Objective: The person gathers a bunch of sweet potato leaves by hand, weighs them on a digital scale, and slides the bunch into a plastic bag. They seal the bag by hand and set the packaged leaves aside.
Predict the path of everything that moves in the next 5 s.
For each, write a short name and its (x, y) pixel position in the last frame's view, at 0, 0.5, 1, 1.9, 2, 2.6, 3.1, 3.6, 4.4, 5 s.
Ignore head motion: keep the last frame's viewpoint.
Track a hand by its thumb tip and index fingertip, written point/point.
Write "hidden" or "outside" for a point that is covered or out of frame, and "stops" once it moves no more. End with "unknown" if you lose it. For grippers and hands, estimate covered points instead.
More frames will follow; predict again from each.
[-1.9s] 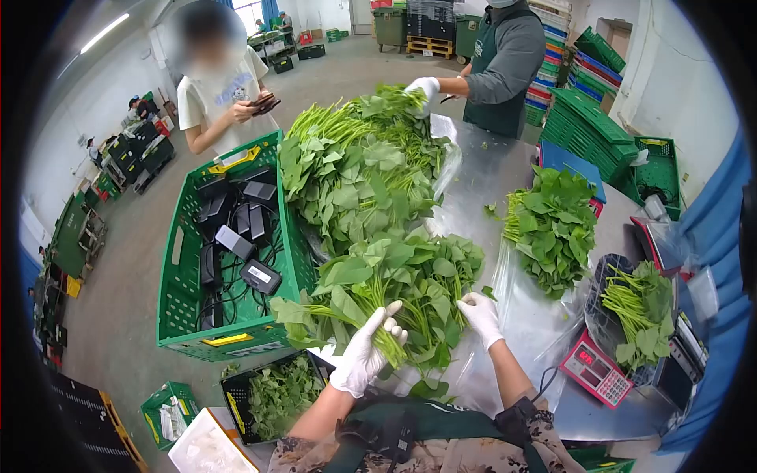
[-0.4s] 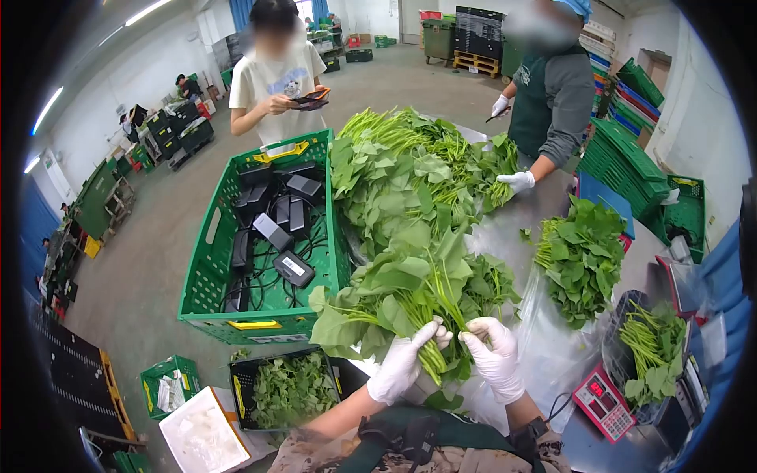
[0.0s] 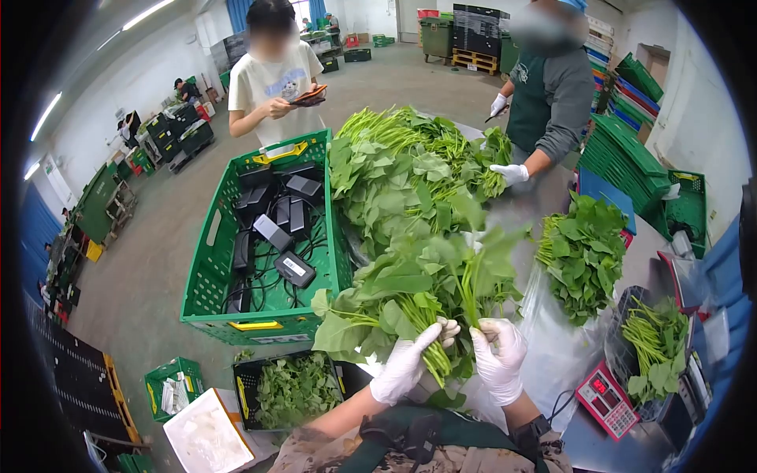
bunch of sweet potato leaves: (396, 305) (405, 305) (394, 308) (391, 300) (393, 302) (394, 305) (392, 301) (379, 271) (404, 290) (410, 289)
left hand: (435, 325)/(445, 320) (436, 331)/(447, 323) (421, 326)/(426, 322) (424, 322)/(430, 317) (426, 321)/(433, 316) (428, 336)/(438, 326) (421, 331)/(429, 325) (404, 303)/(414, 296) (425, 319)/(435, 314) (435, 316)/(443, 315)
right hand: (472, 330)/(480, 326) (445, 342)/(447, 338) (498, 321)/(505, 321) (495, 314)/(498, 306) (479, 325)/(483, 317) (442, 350)/(448, 343) (446, 349)/(449, 342) (435, 378)/(431, 370) (496, 303)/(500, 303) (538, 304)/(537, 281)

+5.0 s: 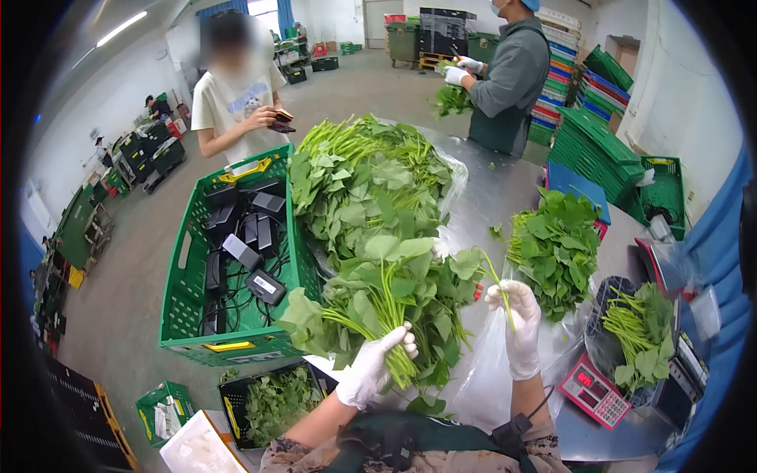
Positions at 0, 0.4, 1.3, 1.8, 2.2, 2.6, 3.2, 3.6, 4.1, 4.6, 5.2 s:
bunch of sweet potato leaves: (373, 302) (371, 306) (376, 304) (305, 271) (298, 282) (350, 291) (398, 310) (415, 313) (423, 313) (408, 316) (408, 316)
thin sweet potato sprig: (487, 270) (420, 281) (223, 369) hidden hidden hidden hidden hidden hidden hidden hidden
left hand: (399, 327)/(408, 325) (405, 331)/(415, 330) (407, 341)/(414, 333) (340, 306)/(347, 297) (334, 313)/(341, 302) (379, 324)/(382, 316) (421, 349)/(433, 345) (414, 350)/(423, 345) (413, 347)/(415, 337) (426, 353)/(429, 344) (422, 362)/(431, 351)
right hand: (503, 308)/(501, 285) (439, 335)/(441, 324) (334, 398)/(309, 376) (426, 352)/(437, 351) (447, 324)/(442, 326) (471, 316)/(458, 320) (425, 348)/(429, 334) (440, 344)/(438, 342) (447, 349)/(456, 349) (434, 357)/(443, 356) (427, 363)/(436, 363)

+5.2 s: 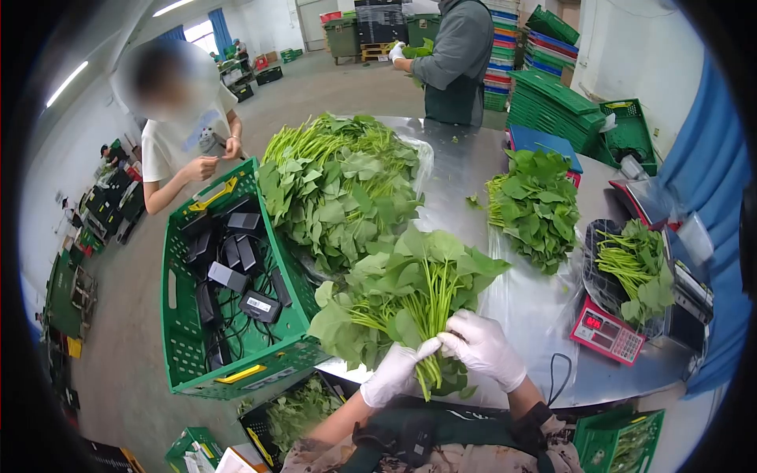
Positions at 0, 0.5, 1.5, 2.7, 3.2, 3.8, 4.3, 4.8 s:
bunch of sweet potato leaves: (412, 298) (415, 299) (411, 299) (460, 279) (452, 281) (435, 288) (432, 303) (437, 316)
left hand: (437, 340)/(441, 328) (440, 340)/(445, 328) (439, 347)/(438, 348) (486, 318)/(487, 315) (482, 327)/(482, 325) (448, 313)/(464, 319) (474, 337)/(475, 346) (432, 311)/(465, 347)
right hand: (442, 339)/(451, 337) (475, 303)/(478, 292) (488, 296)/(496, 291) unknown

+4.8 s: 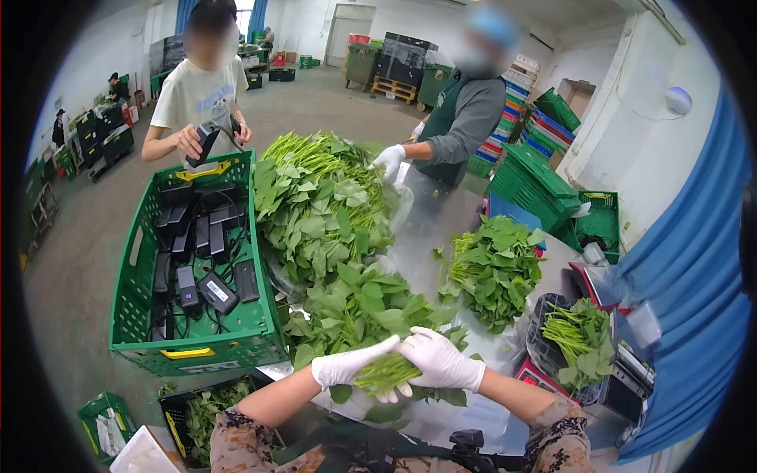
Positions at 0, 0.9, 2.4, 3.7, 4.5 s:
bunch of sweet potato leaves: (393, 343) (436, 343) (606, 331) (571, 340) (575, 339)
left hand: (391, 337)/(413, 377) (387, 356)/(385, 292) (489, 374)/(493, 342) (510, 365)/(511, 347) (508, 365)/(510, 347)
right hand: (408, 371)/(399, 350) (432, 348)/(442, 315) (618, 335)/(623, 320) (566, 337)/(574, 316) (581, 317)/(583, 304)

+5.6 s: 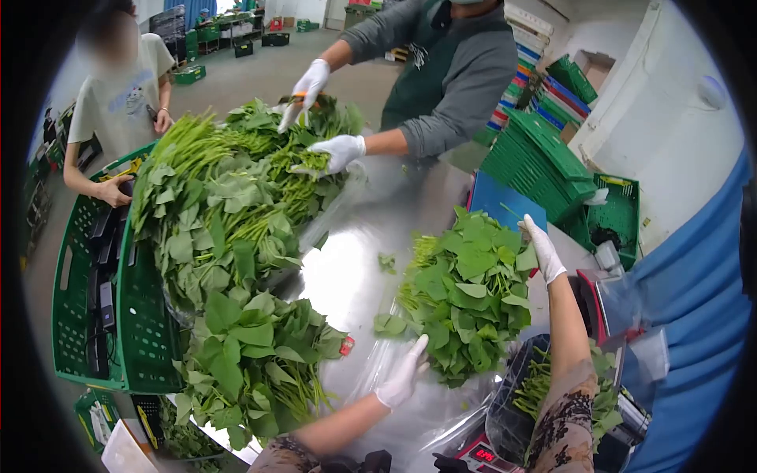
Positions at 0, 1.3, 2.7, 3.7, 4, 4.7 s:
left hand: (424, 338)/(418, 337) (434, 344)/(438, 313) (442, 314)/(444, 312) (453, 304)/(444, 301) (460, 302)/(445, 298) (487, 294)/(465, 282)
right hand: (525, 216)/(517, 223) (508, 274)/(495, 279) (448, 272)/(471, 263) (436, 252)/(453, 249) (442, 251)/(455, 253) (468, 250)/(459, 245)

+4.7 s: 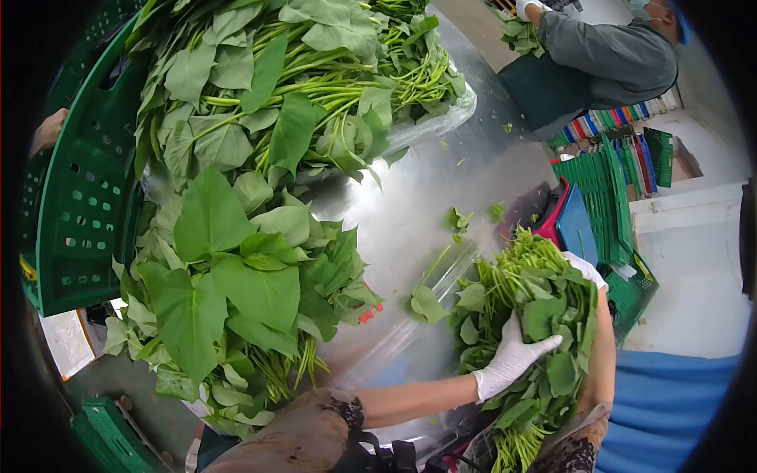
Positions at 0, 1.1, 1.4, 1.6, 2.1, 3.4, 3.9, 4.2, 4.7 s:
large pile of trimmed sweet potato leaves: (529, 322) (521, 327) (531, 331) (547, 333) (522, 221) (483, 208) stops
left hand: (554, 337)/(532, 304) (522, 327)/(502, 305) (548, 336)/(523, 302) (567, 344)/(540, 307) (508, 208)/(513, 195) (467, 382)/(460, 342) outside/(450, 467) outside/(455, 466) (458, 465)/(463, 451)
right hand: (553, 272)/(544, 259) (519, 325)/(521, 309) (519, 321)/(521, 306) (519, 322)/(523, 307) (521, 142)/(523, 141) outside outside (512, 470)/(528, 464) outside/(539, 464)

